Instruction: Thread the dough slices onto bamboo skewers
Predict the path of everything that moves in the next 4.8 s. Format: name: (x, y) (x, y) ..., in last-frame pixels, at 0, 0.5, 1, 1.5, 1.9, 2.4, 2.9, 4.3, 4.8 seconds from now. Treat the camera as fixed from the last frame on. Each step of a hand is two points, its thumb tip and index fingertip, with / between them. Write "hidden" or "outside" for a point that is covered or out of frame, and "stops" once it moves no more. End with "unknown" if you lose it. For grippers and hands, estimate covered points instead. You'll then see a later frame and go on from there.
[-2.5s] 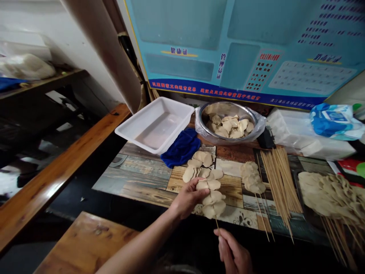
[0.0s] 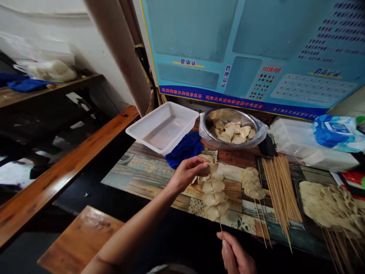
bamboo skewer with dough slices: hidden (218, 203) (221, 203) (218, 203) (233, 203) (253, 194) (254, 190) (174, 129) (178, 131)
pair of skewers with dough slices: (254, 192) (254, 192) (254, 192) (254, 192) (254, 192) (254, 192) (254, 189) (174, 128) (179, 131)
dough slice: (210, 167) (214, 174) (217, 174) (215, 177) (232, 178) hidden hidden hidden hidden
left hand: (209, 165)/(209, 165) (212, 172)/(211, 167) (216, 176)/(215, 170) (218, 179)/(223, 181) (226, 180)/(228, 177) (217, 184)/(216, 177) (206, 184)/(205, 179) (149, 173)/(152, 172) (182, 177)/(183, 175)

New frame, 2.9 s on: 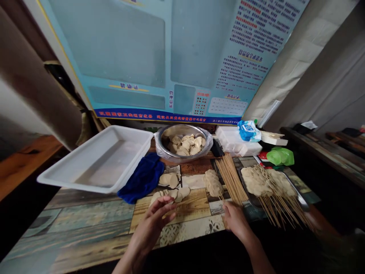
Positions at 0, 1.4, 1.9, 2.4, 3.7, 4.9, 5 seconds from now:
bamboo skewer with dough slices: (216, 189) (125, 156) (131, 157) stops
pair of skewers with dough slices: (216, 188) (125, 155) (133, 156) stops
bamboo skewer with dough slices: hidden hidden hidden (208, 200) (175, 229) (187, 226) (188, 225)
dough slice: hidden hidden hidden hidden (164, 198) (182, 210) (187, 220)
left hand: (171, 205)/(170, 199) (96, 224)/(100, 220) (145, 209)/(146, 204) (159, 206)/(158, 204) (157, 197)/(160, 195) (180, 214)/(179, 201) (185, 220)/(185, 207)
right hand: (226, 205)/(223, 209) (125, 170)/(124, 164) (218, 190)/(221, 189) (213, 220)/(208, 219) (188, 257)/(182, 255) unknown

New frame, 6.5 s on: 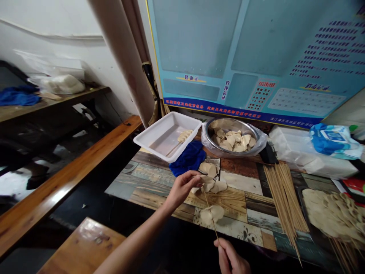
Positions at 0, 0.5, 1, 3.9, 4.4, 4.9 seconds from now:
dough slice: hidden hidden (216, 213) hidden (211, 218) (221, 224)
dough slice: (205, 181) (207, 183) (211, 190) hidden (210, 205) (219, 211)
dough slice: hidden hidden hidden (209, 188) (207, 193) (217, 199)
left hand: (201, 178)/(202, 179) (205, 183)/(205, 180) (211, 193)/(209, 182) (207, 190)/(205, 183) (207, 197)/(209, 194) (209, 193)/(209, 188)

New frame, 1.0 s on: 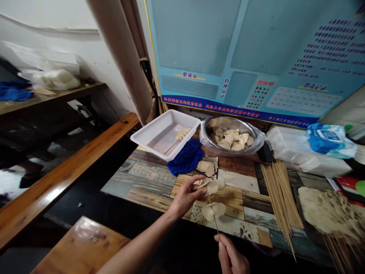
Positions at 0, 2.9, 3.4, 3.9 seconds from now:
dough slice: (214, 211) hidden (209, 216) (218, 222)
dough slice: (209, 188) hidden (207, 204) (217, 209)
dough slice: hidden (207, 187) (205, 191) (215, 198)
left hand: (209, 191)/(207, 180) (205, 189)/(203, 182) (205, 196)/(207, 192) (207, 191)/(207, 186)

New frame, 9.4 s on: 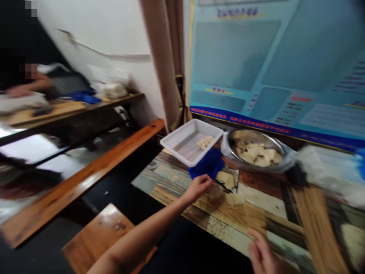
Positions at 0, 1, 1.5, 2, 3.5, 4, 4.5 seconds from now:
dough slice: hidden (227, 189) (230, 190) (231, 199) hidden hidden hidden
dough slice: hidden hidden hidden hidden (231, 193) (231, 193) (233, 202)
left hand: (215, 183)/(214, 186) (225, 189)/(227, 187) (227, 188)/(229, 187) (230, 200)/(226, 186) (225, 188)/(224, 185) (229, 193)/(230, 190) (231, 202)/(230, 195)

